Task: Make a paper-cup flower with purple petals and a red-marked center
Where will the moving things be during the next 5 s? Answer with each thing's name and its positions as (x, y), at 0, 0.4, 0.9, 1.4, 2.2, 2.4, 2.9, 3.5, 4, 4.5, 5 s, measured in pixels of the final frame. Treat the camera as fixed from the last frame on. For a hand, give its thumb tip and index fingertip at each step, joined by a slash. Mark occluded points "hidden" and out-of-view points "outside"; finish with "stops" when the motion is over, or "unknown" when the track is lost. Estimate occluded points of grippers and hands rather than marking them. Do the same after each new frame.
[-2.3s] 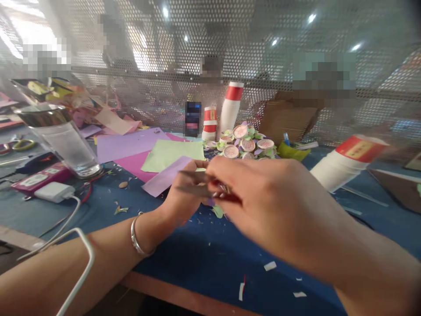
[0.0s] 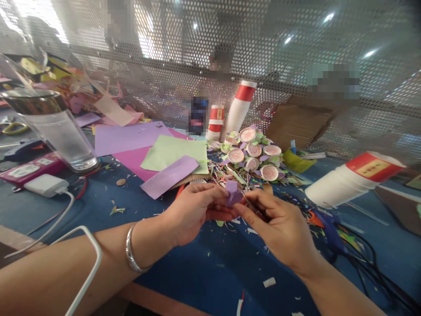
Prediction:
purple paper petal strips: (233, 192) (228, 206) (231, 204) (231, 206) (231, 205) (230, 210) (232, 207) (238, 216) (235, 210) stops
small dark thread snips: (254, 206) (262, 198) (266, 192) (266, 192) (264, 194) (264, 194) (247, 208) hidden hidden hidden hidden
left hand: (230, 191)/(230, 197) (230, 194)/(232, 206) (234, 205)/(231, 211) (237, 208)/(231, 214) (241, 207)/(235, 205) (243, 210)/(234, 207) (240, 202)/(228, 201) (248, 210)/(233, 211) (248, 208)/(233, 207) (248, 207)/(229, 205) (245, 207)/(230, 205)
right hand: (235, 207)/(236, 209) (242, 198)/(243, 195) (247, 192)/(249, 196) (247, 193)/(249, 198) (244, 196)/(247, 201) (246, 195)/(247, 201) (245, 194)/(245, 213) (245, 195)/(255, 221) (248, 193)/(253, 216) (252, 190)/(253, 216) (249, 193)/(253, 219)

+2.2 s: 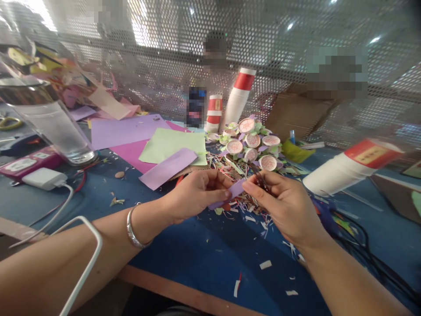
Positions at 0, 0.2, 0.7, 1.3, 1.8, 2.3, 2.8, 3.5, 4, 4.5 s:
purple paper petal strips: (229, 193) (228, 197) (229, 195) (235, 203) (232, 197) (231, 196) (233, 197) (238, 201) (233, 197) (225, 180)
small dark thread snips: (261, 182) (261, 182) (244, 195) hidden hidden hidden hidden hidden hidden (264, 178)
left hand: (238, 194)/(233, 193) (240, 197)/(231, 195) (237, 189)/(226, 189) (245, 197)/(231, 198) (244, 194)/(230, 194) (245, 193)/(226, 193) (242, 193)/(227, 193) (248, 197)/(231, 196) (236, 199)/(229, 196) (242, 184)/(236, 184)
right hand: (242, 184)/(244, 189) (243, 183)/(245, 189) (242, 181)/(242, 201) (242, 182)/(252, 207) (245, 180)/(250, 203) (249, 177)/(250, 203) (246, 180)/(250, 206) (244, 182)/(251, 209) (238, 190)/(246, 197) (244, 183)/(247, 192)

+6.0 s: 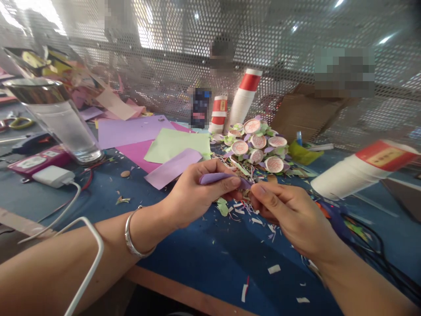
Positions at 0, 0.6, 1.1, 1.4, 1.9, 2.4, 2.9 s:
purple paper petal strips: (222, 179) (221, 177) (226, 186) (237, 188) (236, 206) (239, 225) (232, 228)
small dark thread snips: (253, 190) (259, 188) (255, 184) (261, 185) (256, 189) (262, 192) (254, 199)
left hand: (246, 179)/(238, 183) (240, 176)/(233, 179) (256, 206)/(245, 202) (242, 187)/(239, 190) (250, 209)/(241, 203) (248, 218)/(232, 222) (239, 210)/(234, 212)
right hand: (252, 186)/(261, 212) (261, 177)/(260, 203) (240, 197)/(242, 201) (244, 195)/(246, 203) (238, 200)/(240, 198) (239, 198)/(244, 201) (235, 207)/(238, 208)

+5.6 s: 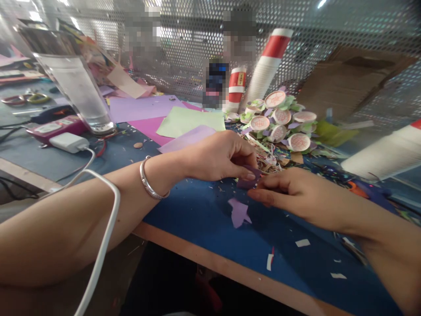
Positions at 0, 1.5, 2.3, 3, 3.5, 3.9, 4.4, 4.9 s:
purple paper petal strips: (242, 200) (226, 208) stops
left hand: (255, 180)/(252, 183) (240, 126)/(237, 133) (234, 128)/(235, 134) (228, 123)/(227, 130) (270, 157)/(277, 156) (270, 153)/(271, 155) (270, 153)/(272, 151) (242, 118)/(244, 119)

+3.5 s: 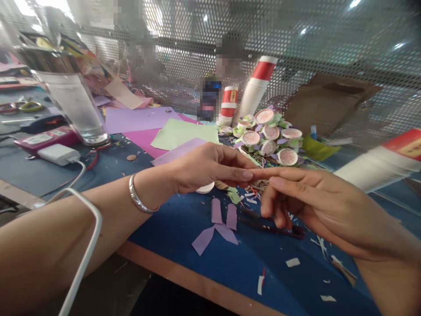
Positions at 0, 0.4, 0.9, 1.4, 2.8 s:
red marker pen: (188, 183) (188, 183) (188, 183) (188, 183) (259, 173)
left hand: (257, 177)/(264, 176) (257, 173)/(259, 175) (258, 174)/(260, 171) (232, 138)/(234, 138) (262, 167)/(243, 162)
right hand: (265, 179)/(244, 175) (267, 180)/(243, 173) (263, 179)/(239, 173) (263, 176)/(248, 167) (257, 190)/(246, 158)

